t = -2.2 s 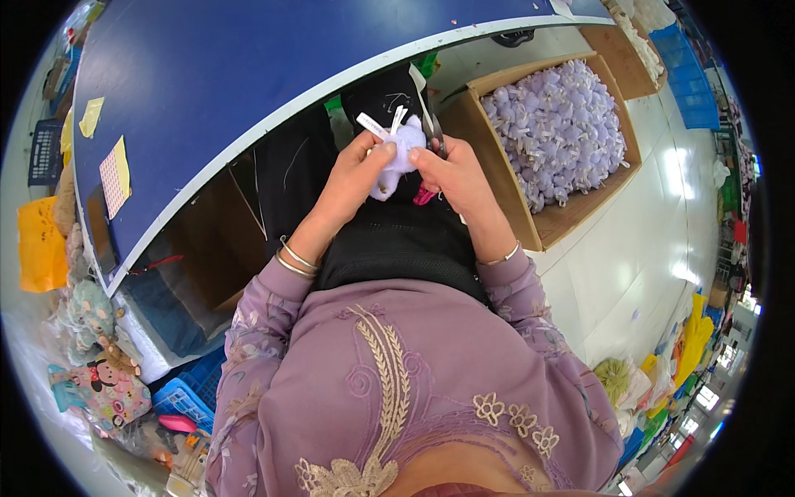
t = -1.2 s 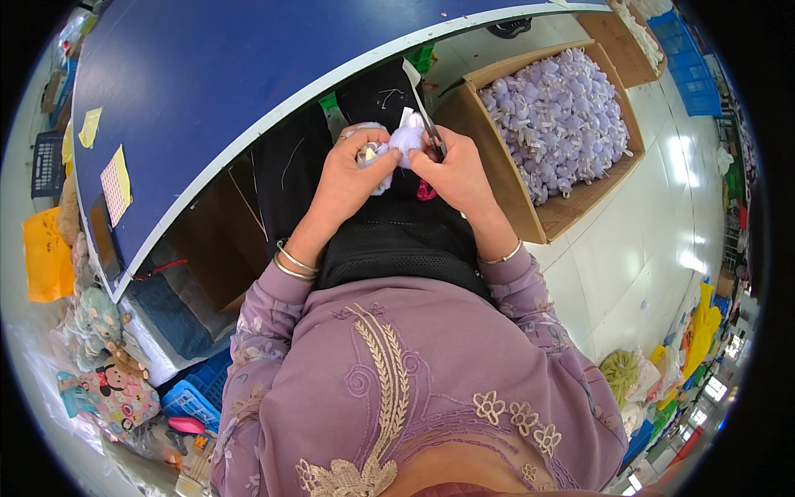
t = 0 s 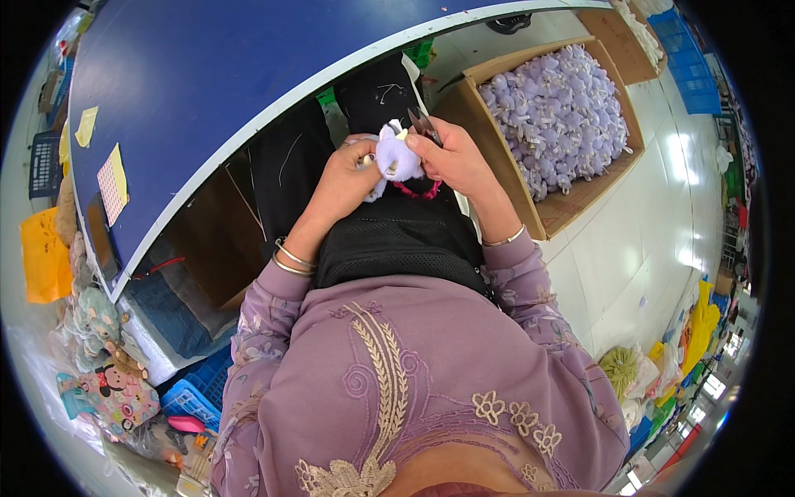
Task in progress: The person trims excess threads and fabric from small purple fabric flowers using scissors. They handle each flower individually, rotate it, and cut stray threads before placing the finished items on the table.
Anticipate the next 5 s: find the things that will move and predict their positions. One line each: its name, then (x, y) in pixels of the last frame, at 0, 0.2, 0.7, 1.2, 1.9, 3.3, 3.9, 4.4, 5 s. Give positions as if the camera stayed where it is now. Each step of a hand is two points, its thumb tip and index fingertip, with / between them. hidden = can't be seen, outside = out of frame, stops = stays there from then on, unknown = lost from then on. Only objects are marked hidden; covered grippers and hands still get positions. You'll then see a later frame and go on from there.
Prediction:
black thread snips with pink cord: (426, 128) (437, 134) (447, 131) (447, 130) (589, 113) (523, 112) (455, 136) (469, 125) (437, 125)
small purple plush with white loop: hidden hidden hidden hidden (402, 141) (405, 148) (411, 149) (425, 152) (406, 156)
small purple plush with white loop: (374, 188) (374, 186) (379, 195) (378, 195) (377, 178) (386, 187) (386, 195) (374, 180) (393, 196)
left hand: (389, 164)/(388, 155) (384, 158)/(385, 155) (400, 165)/(398, 166) (400, 165)/(399, 166) (380, 157)/(403, 117) (403, 162)/(403, 134) (405, 175)/(409, 150) (380, 153)/(399, 132) (414, 180)/(413, 136)
right hand: (408, 140)/(409, 143) (417, 149)/(422, 152) (424, 149)/(430, 150) (419, 149)/(429, 147) (569, 108)/(558, 115) (499, 113)/(497, 112) (431, 139)/(432, 133) (445, 137)/(446, 139) (421, 138)/(423, 149)

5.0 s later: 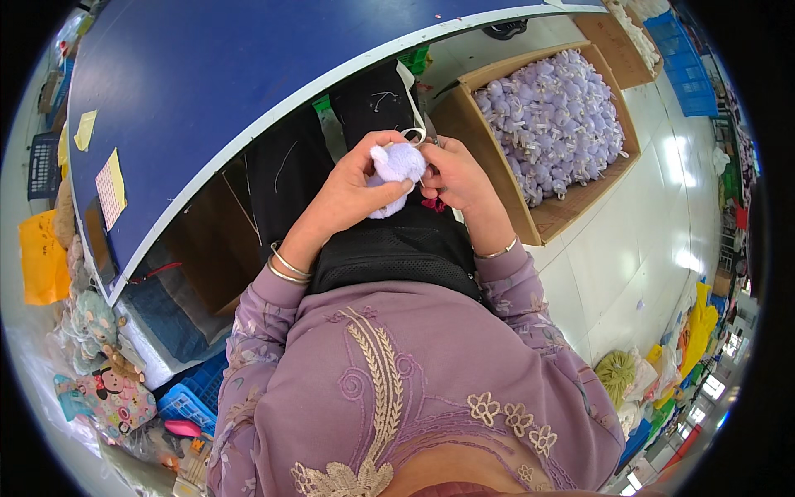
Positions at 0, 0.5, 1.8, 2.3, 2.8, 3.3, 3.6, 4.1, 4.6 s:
black thread snips with pink cord: (431, 132) (439, 145) (411, 152) (419, 152) (435, 142) (462, 123) (451, 133) (528, 114) (424, 130)
small purple plush with white loop: (400, 163) (388, 155) (383, 154) (386, 157) (389, 157) (393, 155) (400, 157) hidden hidden
small purple plush with white loop: (386, 203) (382, 197) (381, 198) (382, 198) (384, 200) (387, 196) (386, 198) (382, 153) (390, 148)
left hand: (407, 187)/(407, 143) (402, 165)/(398, 151) (400, 165)/(391, 156) (399, 166)/(392, 158) (404, 174)/(394, 145) (403, 179)/(400, 133) (401, 181)/(399, 133) (335, 122)/(378, 111) (371, 157)/(374, 109)
right hand: (415, 145)/(417, 156) (411, 151)/(419, 141) (416, 158)/(429, 167) (426, 147)/(432, 163) (405, 157)/(411, 149) (451, 130)/(444, 144) (432, 143)/(434, 145) (515, 114)/(495, 125) (407, 150)/(409, 150)

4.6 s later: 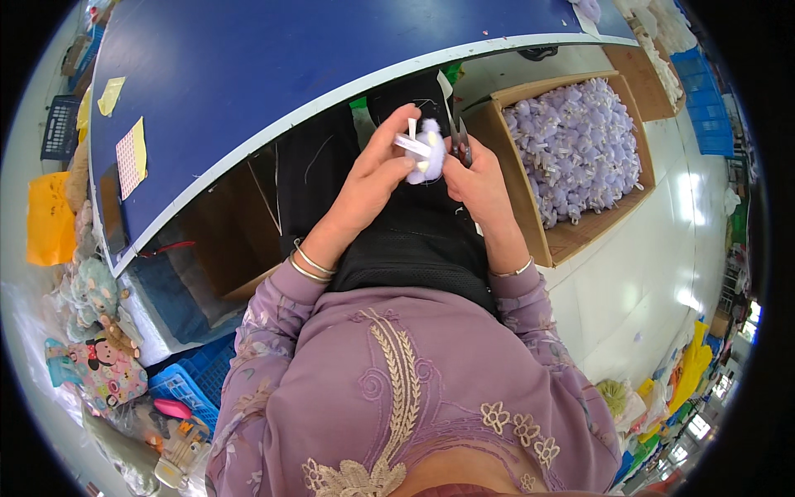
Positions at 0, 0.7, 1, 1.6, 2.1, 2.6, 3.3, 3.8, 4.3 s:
black thread snips with pink cord: (460, 142) (463, 148) (466, 150) (468, 146) (462, 147) (463, 154) (478, 142) (596, 166) (501, 8)
small purple plush with white loop: (425, 154) (426, 155) (430, 160) (430, 157) (428, 152) (439, 158) (446, 157) hidden hidden
left hand: (408, 161)/(414, 114) (416, 161)/(412, 146) (406, 155)/(416, 150) (405, 148)/(412, 143) (398, 143)/(403, 146) (435, 191)/(434, 138) (444, 188)/(453, 139) outside outside
right hand: (441, 158)/(442, 158) (440, 161)/(448, 163) (443, 164)/(443, 166) (446, 162)/(451, 170) (439, 156)/(445, 163) (447, 149)/(448, 161) (455, 163)/(455, 162) (602, 143)/(589, 139) (485, 2)/(475, 12)

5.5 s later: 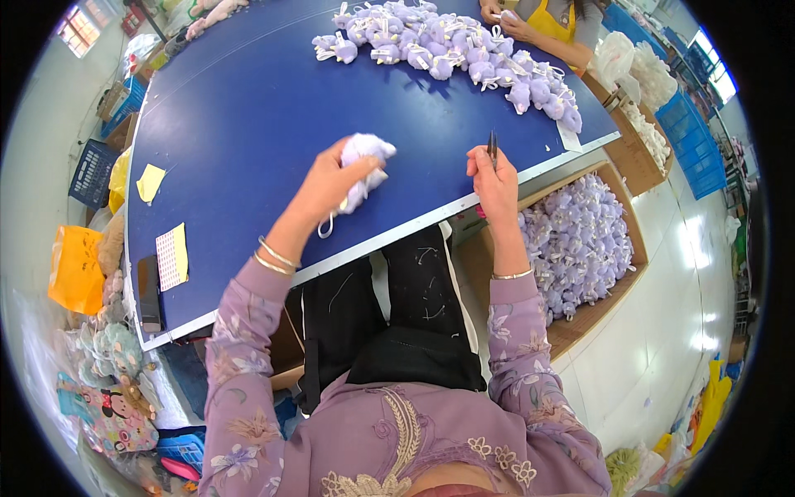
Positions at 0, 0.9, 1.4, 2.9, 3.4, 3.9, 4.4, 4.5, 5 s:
black thread snips with pink cord: (493, 152) (469, 256) (460, 270) (489, 257) (471, 261) (609, 255) (452, 296) (455, 295) (462, 270)
small purple plush with white loop: (364, 152) (427, 271) (428, 289) (424, 300) (429, 293) (556, 234) hidden hidden hidden
small purple plush with white loop: (370, 178) (428, 303) (415, 313) (418, 324) (419, 323) (420, 309) (419, 302) (419, 303) (432, 302)
small purple plush with white loop: (352, 196) (404, 319) (405, 336) (402, 339) (400, 339) (395, 324) (394, 319) (394, 321) (402, 333)
left hand: (377, 155)/(380, 149) (434, 291)/(435, 266) (426, 313)/(428, 270) (424, 312)/(427, 307) (427, 305)/(432, 307) (403, 274)/(430, 289) (390, 266)/(429, 266) (393, 269)/(431, 272) (421, 295)/(435, 294)
right hand: (479, 151)/(468, 159) (449, 264)/(446, 264) (445, 285)/(441, 282) (473, 261)/(465, 263) (454, 266)/(453, 272) (601, 249)/(589, 244) (429, 313)/(432, 297) (431, 309)/(433, 297) (439, 285)/(442, 287)

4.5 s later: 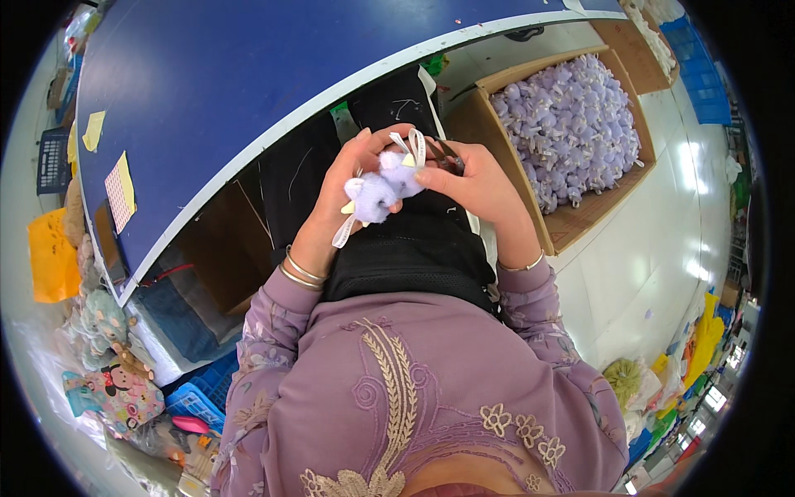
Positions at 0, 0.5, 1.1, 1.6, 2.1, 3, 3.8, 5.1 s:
black thread snips with pink cord: (447, 158) (452, 126) (447, 165) (442, 171) (453, 161) (436, 165) (442, 163) (443, 152)
small purple plush with white loop: (401, 171) (418, 169) (397, 158) (400, 165) (398, 160) (395, 156) (397, 157) (389, 155)
small purple plush with white loop: (371, 198) (383, 212) (374, 199) (377, 202) stops
left hand: (360, 129)/(413, 133) (401, 159)/(421, 159) (381, 145)/(395, 135) (389, 154)/(398, 144) (394, 157)/(397, 142) (398, 158)/(398, 140) (392, 157)/(398, 141) (390, 161)/(381, 139)
right hand: (417, 177)/(418, 163) (425, 146)/(429, 150) (424, 172)/(421, 161) (424, 178)/(428, 172) (427, 169)/(429, 160) (418, 175)/(419, 164) (423, 183)/(433, 177) (424, 173)/(428, 175)

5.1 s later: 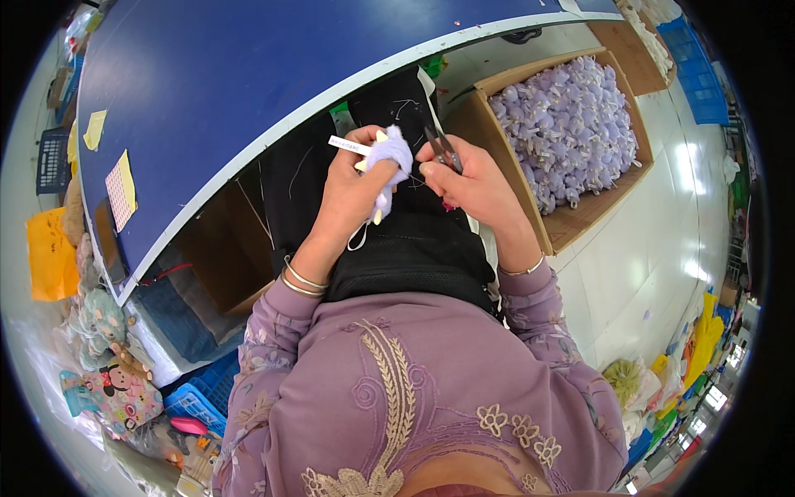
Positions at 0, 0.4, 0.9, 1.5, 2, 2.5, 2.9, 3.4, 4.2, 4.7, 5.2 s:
black thread snips with pink cord: (443, 150) (430, 159) (448, 166) (411, 177) (403, 168) (462, 143) (448, 130) (585, 129) (448, 135) (452, 141) (443, 143)
small purple plush with white loop: (390, 154) (382, 151) (394, 156) (382, 150) (381, 150) (385, 150) (408, 161) hidden hidden hidden hidden
small purple plush with white loop: (383, 203) (379, 200) (385, 201) (375, 197) (376, 198) (380, 198) (384, 202) (370, 183) (413, 145) (399, 168) (392, 166)
left hand: (391, 159)/(382, 138) (385, 156)/(384, 139) (393, 157)/(401, 149) (375, 147)/(387, 148) (375, 150)/(387, 149) (385, 154)/(388, 144) (401, 165)/(399, 146) (337, 123)/(381, 130) (403, 170)/(402, 133) (398, 166)/(406, 152) (395, 161)/(400, 145)
right hand: (425, 172)/(429, 174) (413, 179)/(413, 185) (425, 185)/(419, 194) (412, 187)/(424, 197) (402, 176)/(414, 187) (465, 123)/(441, 150) (430, 144)/(427, 148) (577, 117)/(560, 117) (425, 148)/(425, 157) (425, 145)/(420, 143) (418, 154)/(423, 160)

